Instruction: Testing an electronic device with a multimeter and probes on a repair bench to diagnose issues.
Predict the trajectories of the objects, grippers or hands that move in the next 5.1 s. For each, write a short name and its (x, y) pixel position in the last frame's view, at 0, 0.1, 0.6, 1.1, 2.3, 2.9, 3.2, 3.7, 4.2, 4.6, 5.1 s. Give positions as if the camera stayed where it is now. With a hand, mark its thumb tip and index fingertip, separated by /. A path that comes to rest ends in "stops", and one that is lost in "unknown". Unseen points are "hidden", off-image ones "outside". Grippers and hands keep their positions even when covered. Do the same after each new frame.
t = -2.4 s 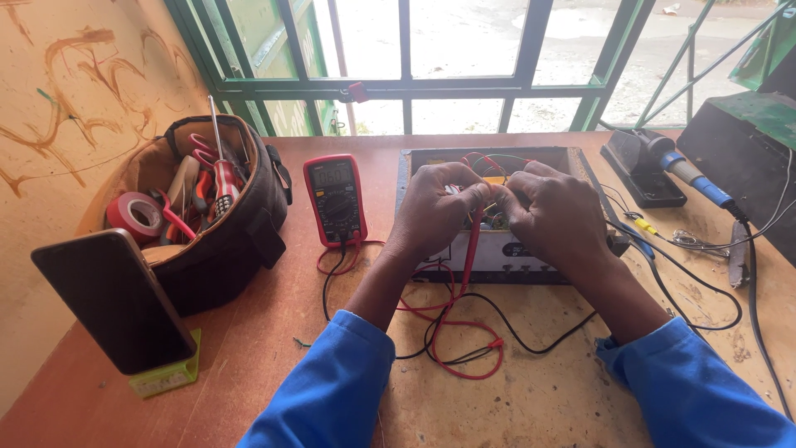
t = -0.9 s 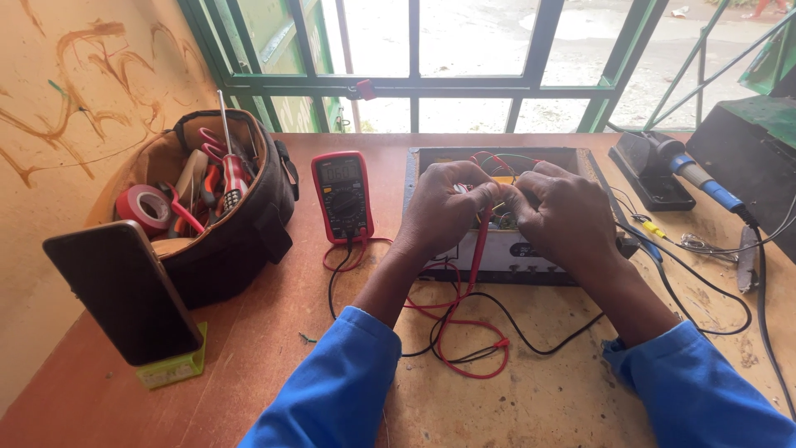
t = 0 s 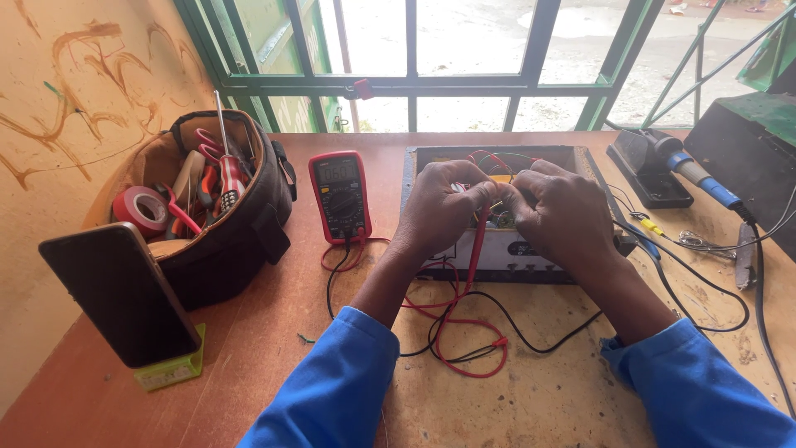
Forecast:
red multimeter probe: (480, 235) (480, 235) (480, 234) (480, 235) (481, 234) (480, 233) (480, 234) (478, 232) (478, 228) (476, 223) (476, 219)
black multimeter probe: hidden hidden hidden hidden hidden hidden (570, 187) (592, 176) (597, 175) (604, 169) (601, 170)
left hand: (490, 185)/(501, 190) (489, 185)/(500, 190) (490, 184)/(499, 190) (490, 185)/(499, 190) (490, 185)/(499, 187) (488, 182)/(497, 187) (493, 182)/(496, 197) (491, 181)/(494, 198) (489, 177)/(495, 186) (484, 168)/(489, 180) (483, 163)/(489, 173)
right hand: (508, 182)/(514, 200) (507, 182)/(513, 199) (502, 180)/(514, 199) (505, 181)/(514, 201) (509, 181)/(515, 200) (509, 168)/(511, 199) (551, 141)/(544, 181) (596, 120)/(587, 156) (603, 118)/(598, 151) (621, 113)/(607, 142) (617, 113)/(603, 142)

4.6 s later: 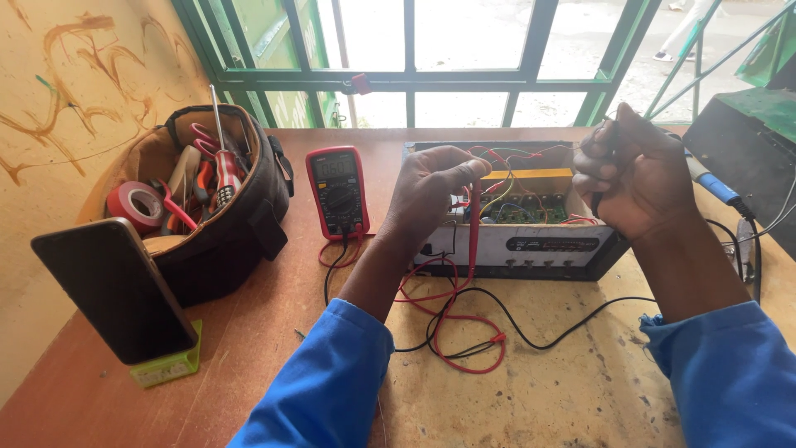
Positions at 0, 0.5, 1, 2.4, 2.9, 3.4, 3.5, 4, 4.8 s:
right hand: (622, 108)/(607, 138) (617, 108)/(604, 137) (615, 108)/(600, 138) (607, 109)/(595, 140) (601, 111)/(591, 145) (600, 117)/(589, 154) (598, 115)/(589, 153) (597, 114)/(586, 153) (597, 116)/(583, 155)

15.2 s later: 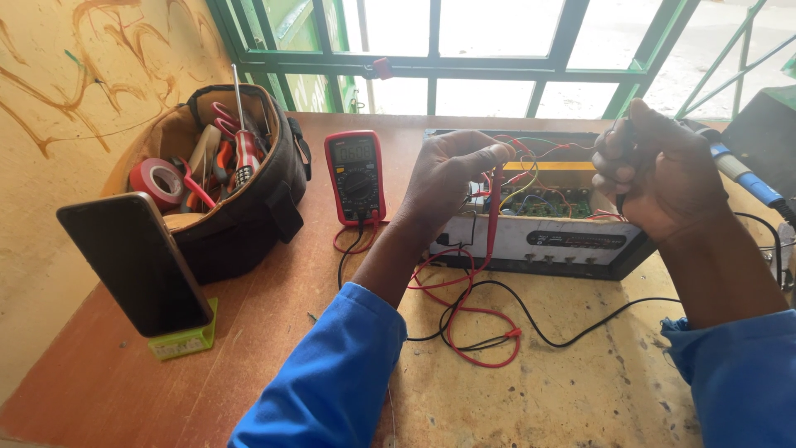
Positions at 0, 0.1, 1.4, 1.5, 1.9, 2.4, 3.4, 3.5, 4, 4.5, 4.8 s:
black multimeter probe: (626, 159) (625, 159) (622, 161) (624, 160) (625, 159) (624, 162) (629, 161) (628, 161) (627, 162) (624, 161) (610, 167)
right hand: (634, 102)/(621, 143) (634, 103)/(620, 142) (628, 105)/(617, 148) (632, 104)/(620, 146) (632, 105)/(619, 145) (630, 106)/(617, 148) (631, 106)/(614, 147) (631, 106)/(612, 147) (629, 105)/(612, 147) (626, 108)/(610, 150) (605, 111)/(595, 150)

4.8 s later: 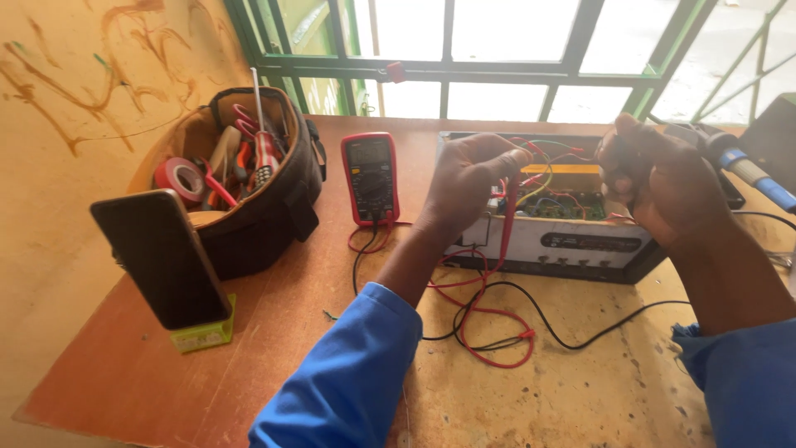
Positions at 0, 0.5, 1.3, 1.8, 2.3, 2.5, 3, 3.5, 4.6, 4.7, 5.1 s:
red multimeter probe: (510, 218) (518, 233) stops
black multimeter probe: (628, 172) (602, 179) (603, 186) stops
left hand: (524, 151)/(528, 172) (535, 173)/(540, 189) (533, 173)/(536, 192) (534, 174)/(537, 191) (533, 174)/(537, 194) (534, 174)/(537, 192) (535, 175)/(538, 193) (537, 175)/(540, 189) stops
right hand: (624, 116)/(613, 154) (585, 140)/(576, 177) (586, 139)/(581, 183) (584, 140)/(577, 180) (585, 143)/(576, 183) (585, 144)/(575, 182) (584, 144)/(577, 180) (583, 144)/(576, 184) (579, 144)/(571, 177) (581, 144)/(571, 175) (579, 146)/(573, 183)

